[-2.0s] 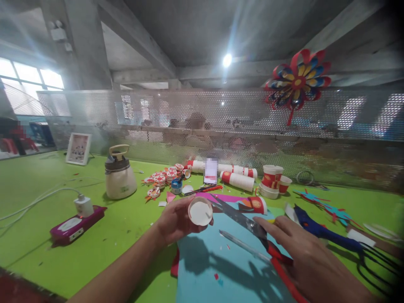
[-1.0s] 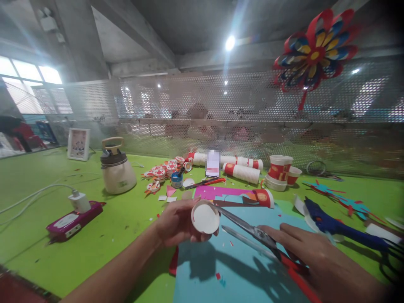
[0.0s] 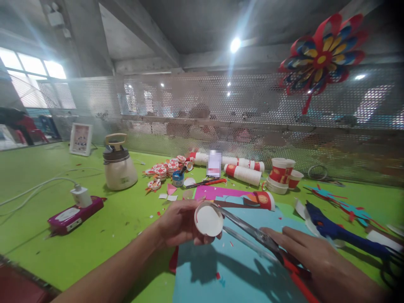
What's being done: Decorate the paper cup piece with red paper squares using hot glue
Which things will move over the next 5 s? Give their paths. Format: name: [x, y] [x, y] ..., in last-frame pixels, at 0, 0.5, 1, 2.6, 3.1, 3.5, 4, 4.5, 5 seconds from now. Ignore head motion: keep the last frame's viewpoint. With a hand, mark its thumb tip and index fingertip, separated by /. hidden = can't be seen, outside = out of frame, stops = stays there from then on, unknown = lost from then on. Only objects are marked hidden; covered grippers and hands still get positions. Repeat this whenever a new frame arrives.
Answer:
cut-down red and white paper cup base: [208, 220] [208, 221] [207, 229] [206, 205] [206, 206] [206, 209] [206, 214] [206, 220] [208, 215]
large red-handled scissors: [272, 245] [274, 247] [277, 253] hidden hidden hidden [275, 264] [291, 242] [275, 253]
left hand: [205, 201]/[222, 218] [205, 201]/[222, 222] [205, 204]/[222, 232] [214, 220]/[220, 197] [214, 220]/[218, 199] [214, 223]/[216, 205] [212, 225]/[216, 210] [211, 229]/[217, 216] [217, 224]/[220, 209]
right hand: [288, 252]/[261, 233] [289, 255]/[262, 237] [294, 264]/[266, 244] unknown

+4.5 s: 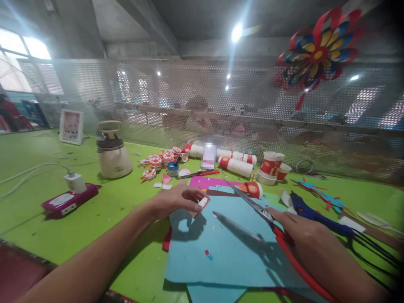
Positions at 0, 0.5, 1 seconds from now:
large red-handled scissors: [273, 224] [258, 232] [260, 235]
left hand: [202, 212]/[208, 201] [208, 208]/[212, 196] [211, 211]/[212, 202]
right hand: [281, 228]/[262, 216] [267, 239]/[250, 220] [277, 239]/[254, 225]

